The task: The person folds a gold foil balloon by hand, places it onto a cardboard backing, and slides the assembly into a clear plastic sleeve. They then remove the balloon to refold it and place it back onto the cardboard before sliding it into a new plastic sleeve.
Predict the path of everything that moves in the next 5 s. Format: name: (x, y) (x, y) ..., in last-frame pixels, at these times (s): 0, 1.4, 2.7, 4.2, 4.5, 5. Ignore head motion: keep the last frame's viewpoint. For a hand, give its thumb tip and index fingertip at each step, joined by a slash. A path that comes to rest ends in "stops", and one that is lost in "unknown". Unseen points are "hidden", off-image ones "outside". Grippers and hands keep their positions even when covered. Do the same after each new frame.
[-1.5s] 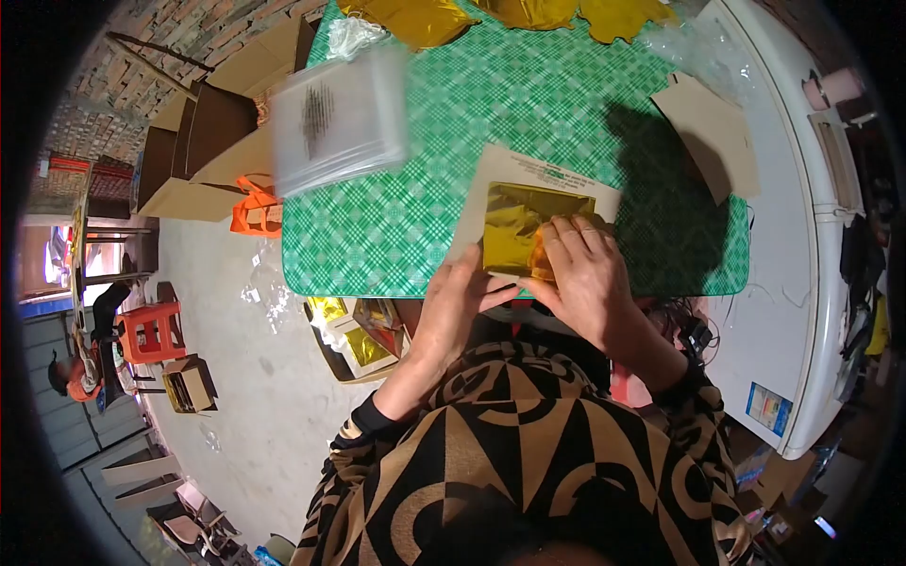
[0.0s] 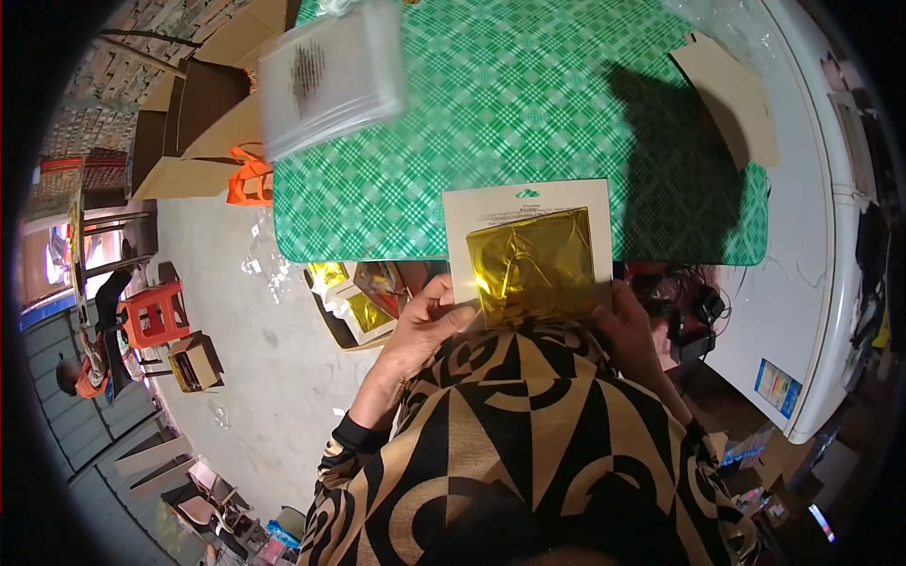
folded gold foil balloon: (532, 266) (538, 241) (540, 146) stops
cardboard backing in clear printed sleeve: (528, 248) (533, 237) (535, 142) stops
left hand: (470, 311)/(473, 280) (461, 307)/(466, 295) (503, 245)/(519, 209) (683, 479)/(711, 425) (705, 457)/(730, 405) (702, 320)/(706, 284)
right hand: (595, 308)/(588, 291) (605, 296)/(590, 299) (602, 255)/(604, 215) (689, 481)/(685, 450) (703, 442)/(699, 400) (718, 333)/(703, 261)

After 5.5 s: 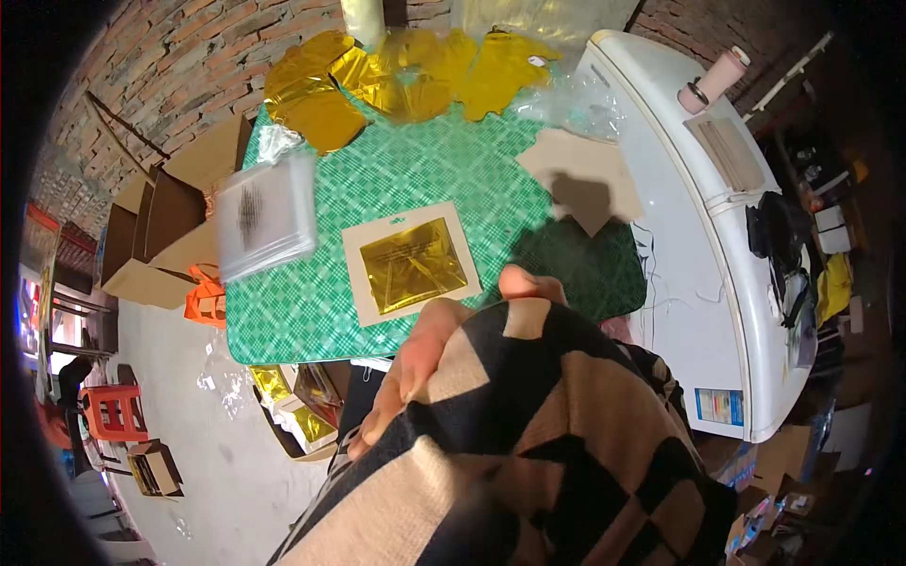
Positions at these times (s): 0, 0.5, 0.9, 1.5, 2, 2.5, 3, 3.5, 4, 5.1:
small pink thermos cup: (692, 98) (692, 98) (692, 98) (691, 97) (657, 69) (568, 44) hidden hidden hidden (695, 91)
left hand: (459, 384)/(465, 366) (660, 519)/(687, 496) (387, 339)/(390, 337) (405, 305)/(390, 312) (397, 309)/(394, 306) (375, 339)/(374, 333) (362, 339)/(361, 335) (370, 336)/(367, 333) (375, 336)/(374, 332) (390, 275)/(392, 265)
right hand: (475, 416)/(440, 380) (492, 244)/(472, 191) (691, 106)/(719, 104) (680, 90)/(710, 103) (643, 73)/(670, 61) (590, 300)/(490, 67) outside/(153, 365) (352, 502)/(159, 432) (460, 561)/outside (679, 86)/(703, 98)

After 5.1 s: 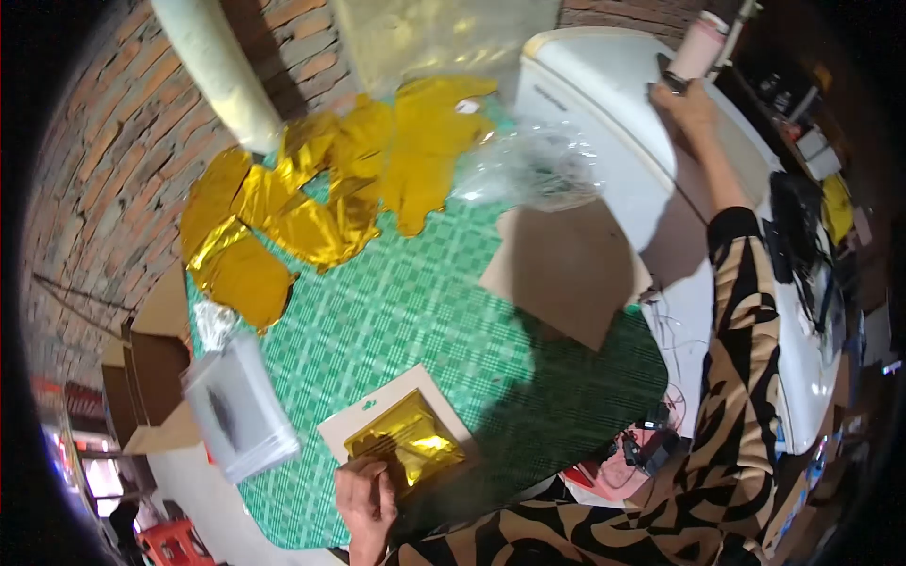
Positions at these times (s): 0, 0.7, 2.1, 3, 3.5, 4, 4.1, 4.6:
folded gold foil balloon: (405, 443) (405, 443) (394, 433) (386, 436) (396, 431) (392, 423) stops
cardboard backing in clear printed sleeve: (401, 437) (401, 437) (390, 432) (380, 435) (389, 435) stops
small pink thermos cup: (671, 85) hidden hidden (631, 224) stops
left hand: (384, 475)/(381, 467) (380, 501)/(370, 491) (399, 495)/(381, 469) (378, 492)/(354, 468) (349, 481)/(323, 454) (350, 480)/(329, 454) (354, 481)/(331, 455) (392, 488)/(379, 463)
right hand: (654, 87)/(683, 91) (544, 376)/(538, 352) (436, 516)/(425, 492) (411, 492)/(388, 479) (404, 486)/(382, 475) (400, 484)/(385, 476) (401, 490)/(386, 485) (425, 494)/(410, 487)

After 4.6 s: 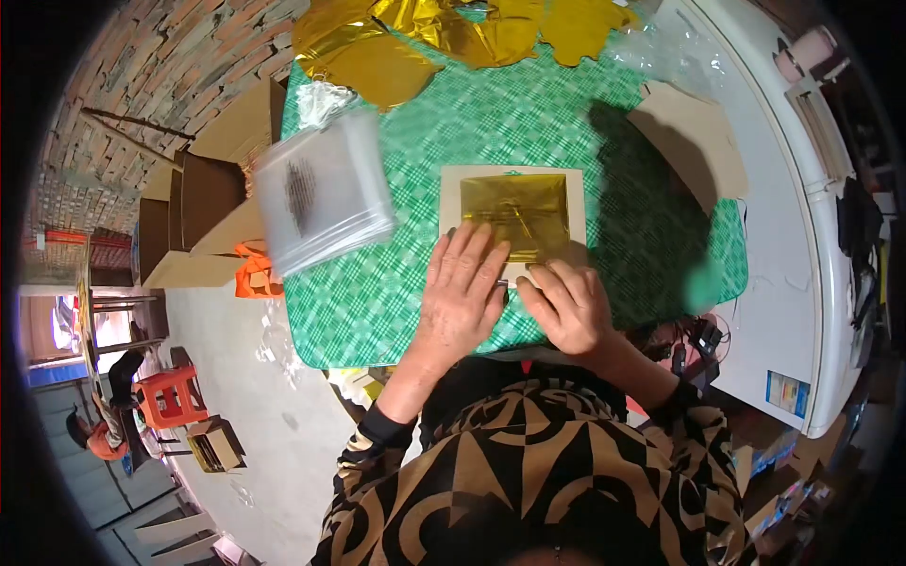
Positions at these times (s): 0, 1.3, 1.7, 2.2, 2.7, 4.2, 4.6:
folded gold foil balloon: (515, 216) (523, 213) (523, 213) (516, 219) (505, 233) (508, 270) (510, 271)
cardboard backing in clear printed sleeve: (514, 226) (516, 225) (516, 224) (514, 228) (503, 239) stops
left hand: (498, 287)/(504, 243) (521, 285)/(524, 249) (509, 245)/(504, 207) (509, 251)/(505, 214) (477, 213)/(472, 176) (461, 324)/(454, 316) (469, 317)/(468, 313)
right hand: (534, 300)/(527, 282) (557, 303)/(590, 249) (558, 302)/(587, 247) (560, 305)/(582, 254) (555, 318)/(561, 269) (546, 334)/(542, 297) (548, 332)/(542, 297)

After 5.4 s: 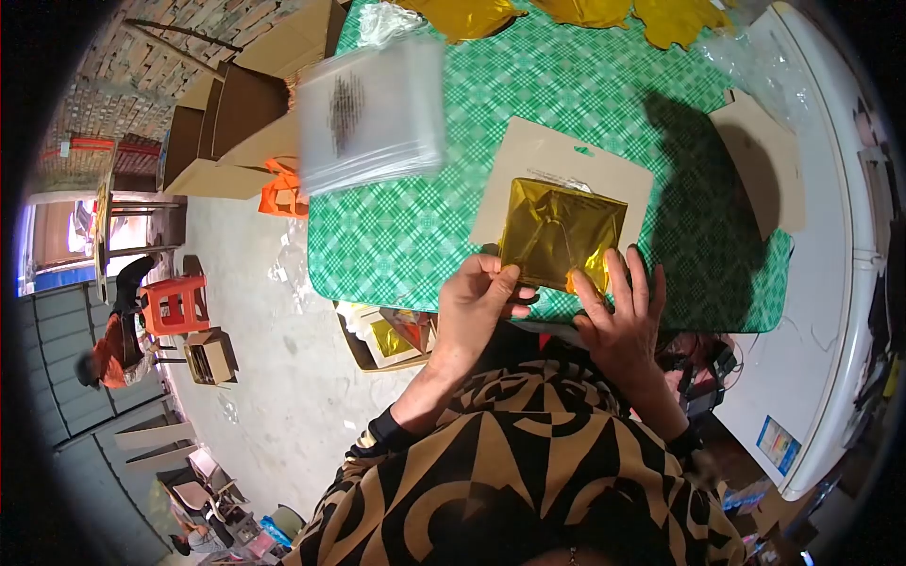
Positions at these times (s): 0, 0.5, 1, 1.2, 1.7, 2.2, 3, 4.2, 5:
folded gold foil balloon: (561, 235) (555, 253) (525, 266) (524, 266) (526, 253) (524, 264) (498, 285) (516, 228) (563, 288)
cardboard backing in clear printed sleeve: (562, 198) (555, 193) (551, 160) stops
left hand: (510, 267)/(512, 272) (502, 281)/(503, 286) (476, 308)/(476, 312) (474, 303)/(471, 298) (479, 282)/(481, 271) (496, 282)/(505, 289) (461, 306)/(467, 304) (491, 241)/(495, 241) (563, 325)/(568, 313)
right hand: (575, 316)/(579, 273) (571, 319)/(584, 260) (551, 285)/(569, 225) (552, 285)/(567, 226) (561, 273)/(572, 219) (574, 272)/(584, 221) (576, 274)/(571, 242) (570, 270)/(562, 245) (633, 297)/(634, 267)

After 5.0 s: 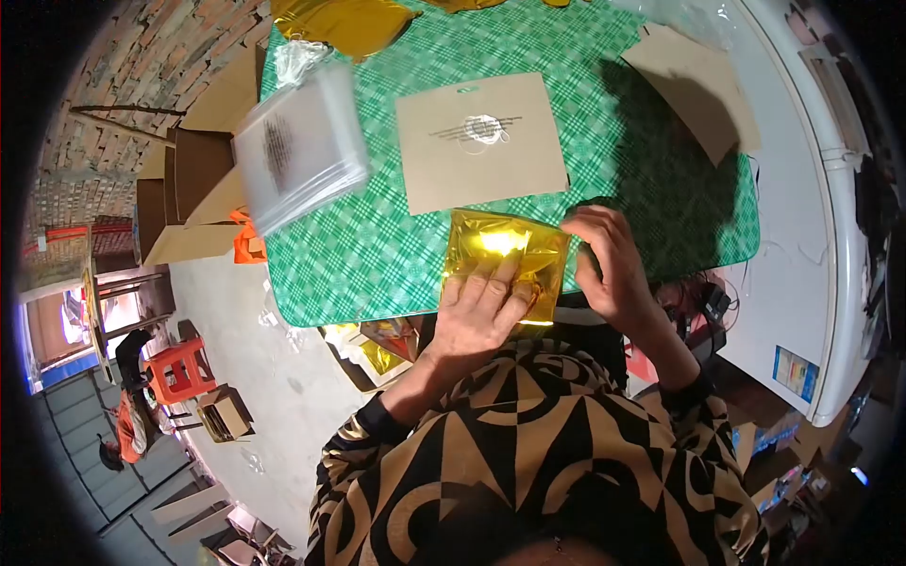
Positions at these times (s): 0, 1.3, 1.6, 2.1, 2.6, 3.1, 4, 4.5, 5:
folded gold foil balloon: (505, 265) (506, 260) (505, 257) (494, 272) (498, 274) (503, 272) (512, 224) (507, 205) (507, 169)
cardboard backing in clear printed sleeve: (480, 143) (480, 143) (480, 143) (480, 143) (480, 143) (456, 127) (429, 75) stops
plain cardboard backing: (694, 93) (694, 93) (694, 93) (694, 93) (694, 93) (694, 93) (692, 76) (670, 122) (537, 283)
left hand: (518, 301)/(518, 288) (452, 274)/(484, 215) (440, 254)/(472, 206) (452, 255)/(466, 219) (455, 258)/(467, 226) (466, 255)/(482, 219) (470, 213)/(483, 175) (472, 177)/(457, 177) (466, 167)/(454, 173)
right hand: (582, 256)/(570, 224) (568, 249)/(556, 210) (572, 249)/(555, 210) (552, 244)/(536, 217) (634, 148)/(634, 109) (529, 125)/(508, 89) (681, 117)/(681, 99) (709, 167)/(707, 148) (568, 330)/(561, 330)

